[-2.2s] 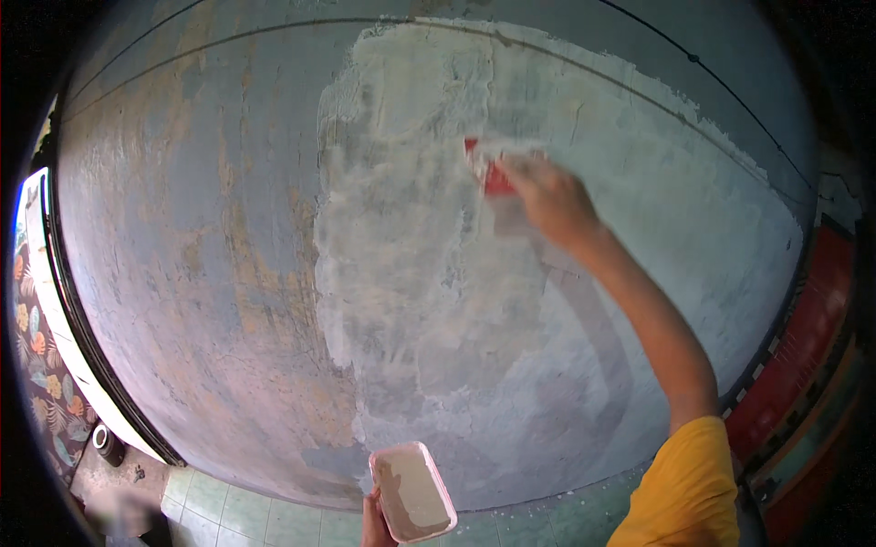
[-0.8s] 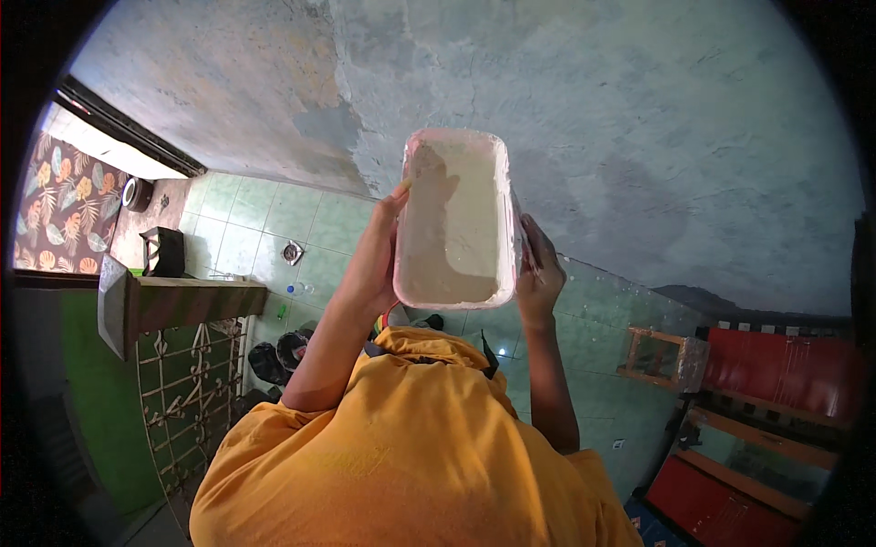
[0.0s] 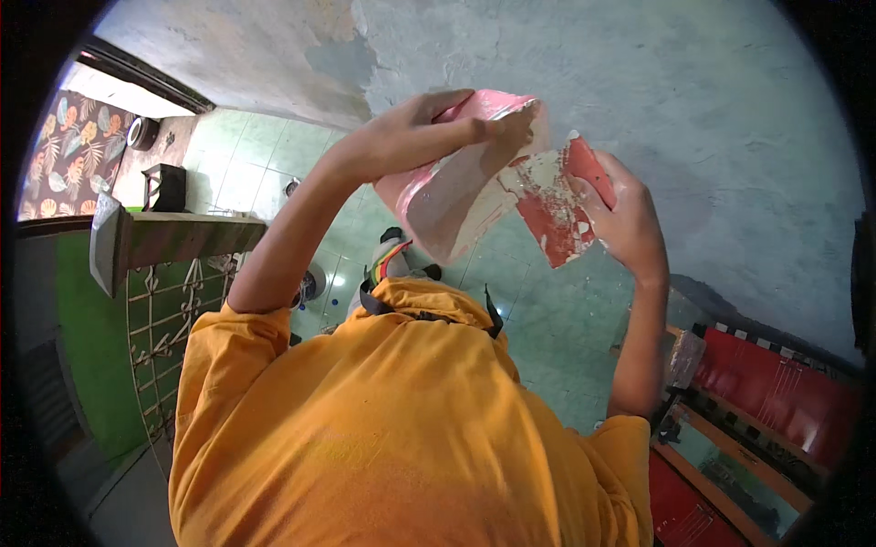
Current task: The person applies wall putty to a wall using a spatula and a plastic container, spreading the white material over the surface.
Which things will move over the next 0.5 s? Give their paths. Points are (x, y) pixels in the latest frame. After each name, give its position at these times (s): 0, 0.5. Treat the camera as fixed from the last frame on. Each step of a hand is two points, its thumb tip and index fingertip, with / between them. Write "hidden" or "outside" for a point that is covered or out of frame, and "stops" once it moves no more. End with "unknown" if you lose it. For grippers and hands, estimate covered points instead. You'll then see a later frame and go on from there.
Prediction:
pink plastic putty container: (463, 171) (437, 166)
red putty spatula: (558, 202) (474, 235)
left hand: (491, 129)/(478, 106) (456, 121)/(455, 132)
right hand: (572, 177)/(579, 159) (485, 210)/(477, 202)

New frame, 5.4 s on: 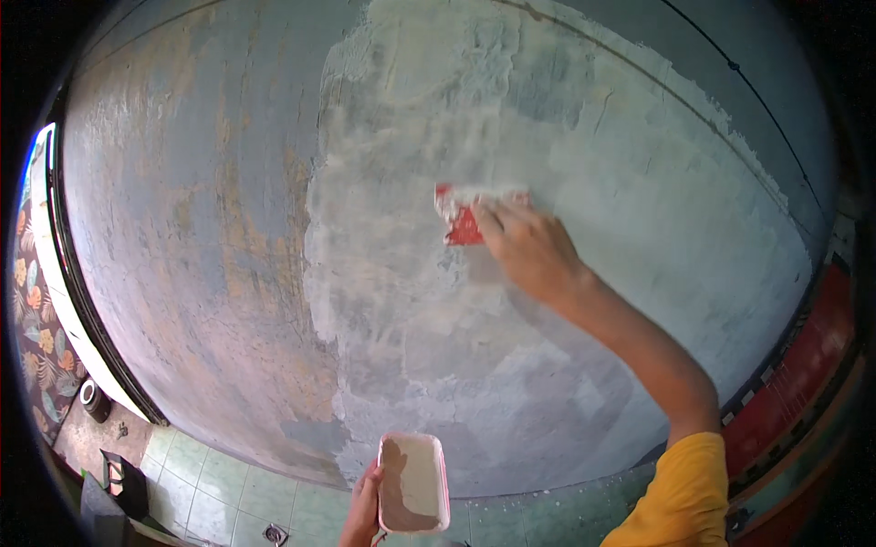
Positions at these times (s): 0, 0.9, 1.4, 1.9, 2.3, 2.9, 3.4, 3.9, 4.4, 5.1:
pink plastic putty container: (413, 483) (443, 470) (476, 492) (492, 501) (502, 498) (503, 503) (509, 506) (496, 510) (467, 496) (432, 474)
red putty spatula: (474, 215) (535, 450) (495, 481) (499, 494) (509, 490) (516, 491) (522, 488) (510, 497) (478, 476) (464, 452)
left hand: (378, 461)/(390, 451) (406, 457)/(405, 437) (451, 496)/(438, 475) (466, 504)/(462, 485) (476, 504)/(464, 486) (485, 504)/(468, 486) (492, 508)/(468, 489) (473, 513)/(463, 494) (443, 495)/(435, 477) (404, 470)/(397, 453)
right hand: (501, 214)/(483, 195) (554, 444)/(550, 434) (503, 493)/(505, 483) (507, 497)/(506, 486) (515, 494)/(516, 484) (523, 495)/(521, 481) (527, 496)/(526, 484) (515, 499)/(516, 488) (485, 482)/(484, 467) (468, 444)/(474, 438)

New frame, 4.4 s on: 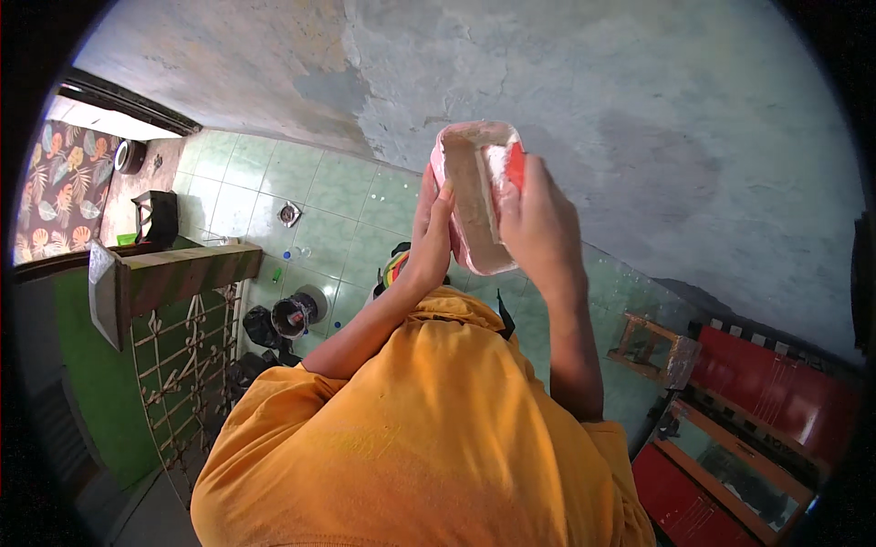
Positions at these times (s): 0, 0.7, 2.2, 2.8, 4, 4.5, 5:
pink plastic putty container: (478, 196) (441, 146) (442, 164) (425, 155) (440, 157) (429, 157) (443, 167)
red putty spatula: (501, 172) (494, 126) (456, 135) (441, 151) (480, 115) (456, 158) (465, 137)
left hand: (443, 181)/(447, 153) (399, 130)/(405, 108) (399, 147)/(415, 122) (393, 143)/(399, 116) (400, 141)/(402, 113) (394, 145)/(400, 120) (395, 152)/(410, 125)
right hand: (507, 184)/(516, 164) (504, 115)/(517, 112) (450, 137)/(467, 115) (448, 158)/(458, 132) (483, 123)/(489, 95) (456, 166)/(467, 137) (460, 146)/(475, 115)

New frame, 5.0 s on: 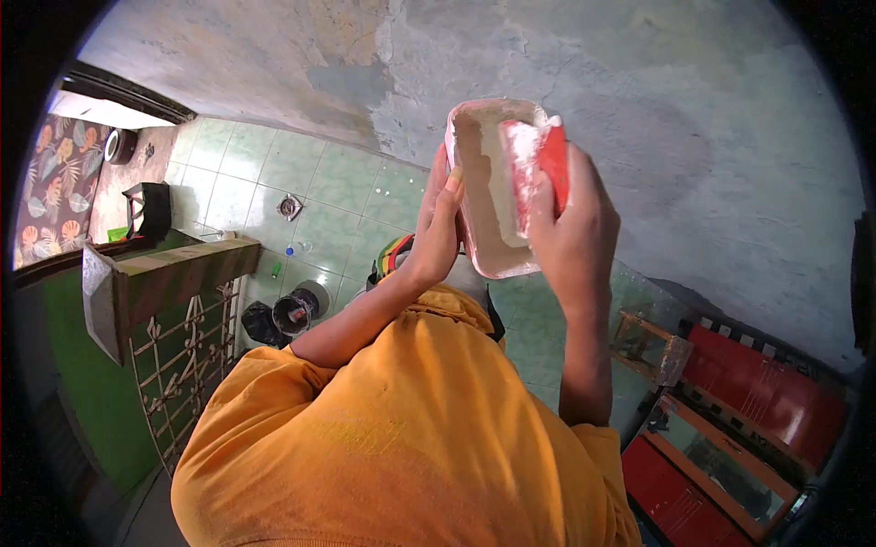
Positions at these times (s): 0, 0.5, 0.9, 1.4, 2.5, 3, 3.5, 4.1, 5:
pink plastic putty container: (498, 187) (490, 182) (493, 177) (511, 188) (528, 219) (513, 202) (498, 189) (493, 194) (482, 202)
red putty spatula: (535, 167) (531, 176) (576, 194) (616, 189) hidden hidden hidden hidden hidden
left hand: (455, 169)/(460, 137) (457, 166)/(453, 131) (444, 150)/(446, 121) (464, 149)/(478, 121) (482, 195)/(503, 180) (465, 172)/(490, 156) (448, 162)/(476, 155) (445, 168)/(474, 162) (432, 177)/(456, 167)
right hand: (531, 176)/(546, 145) (538, 183)/(551, 155) (597, 191)/(600, 172) (637, 203)/(633, 184) unknown

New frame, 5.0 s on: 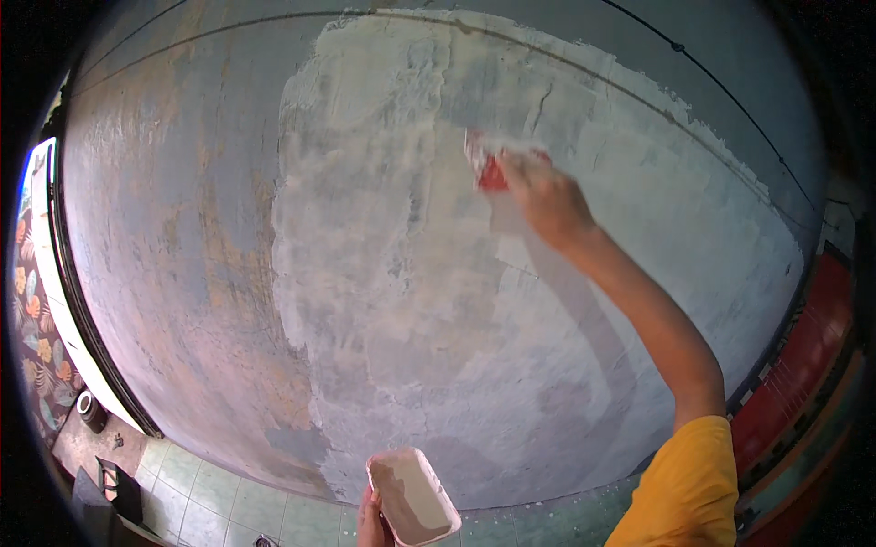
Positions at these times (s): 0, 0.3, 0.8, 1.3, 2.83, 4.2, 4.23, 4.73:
pink plastic putty container: (413, 498) (412, 496) (406, 498) (397, 491) (410, 515) outside outside hidden
red putty spatula: (495, 163) (520, 45) (485, 299) (483, 450) (453, 540) (482, 450) (494, 427) outside
left hand: (373, 491)/(389, 482) (370, 492)/(385, 483) (365, 491)/(372, 474) (354, 482)/(361, 464) (411, 487)/(410, 489) (336, 529)/(355, 510) (329, 530)/(352, 513) unknown
right hand: (522, 165)/(502, 141) (548, 75)/(530, 53) (493, 296)/(490, 290) (502, 441)/(494, 436) (444, 528)/(437, 521) (505, 450)/(506, 429) (515, 427)/(520, 402) (567, 17)/outside

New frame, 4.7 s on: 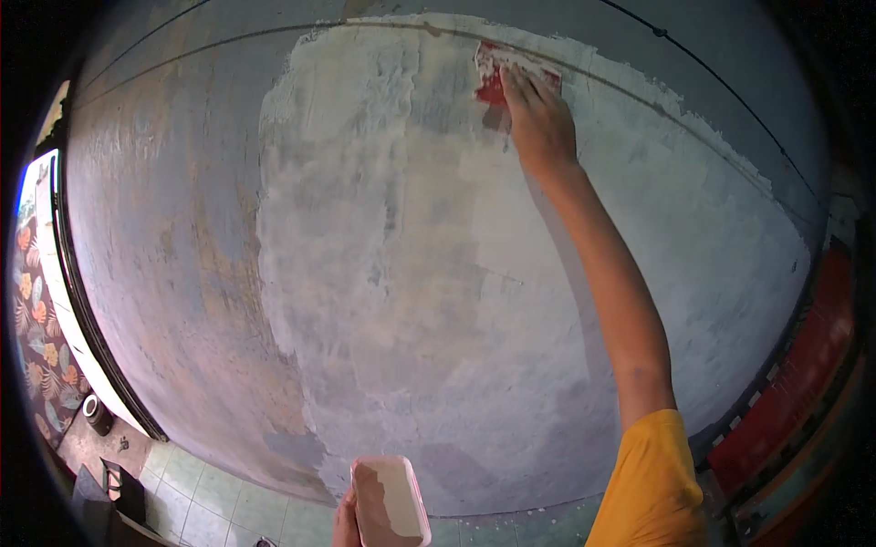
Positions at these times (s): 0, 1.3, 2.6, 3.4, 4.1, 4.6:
red putty spatula: (509, 75) (482, 122) (451, 226) (462, 87) (466, 138) (474, 116)
right hand: (517, 97)/(506, 68) (491, 142)/(480, 111) (474, 224)/(456, 207) (485, 99)/(469, 82) (494, 145)/(476, 128) (501, 130)/(486, 108)

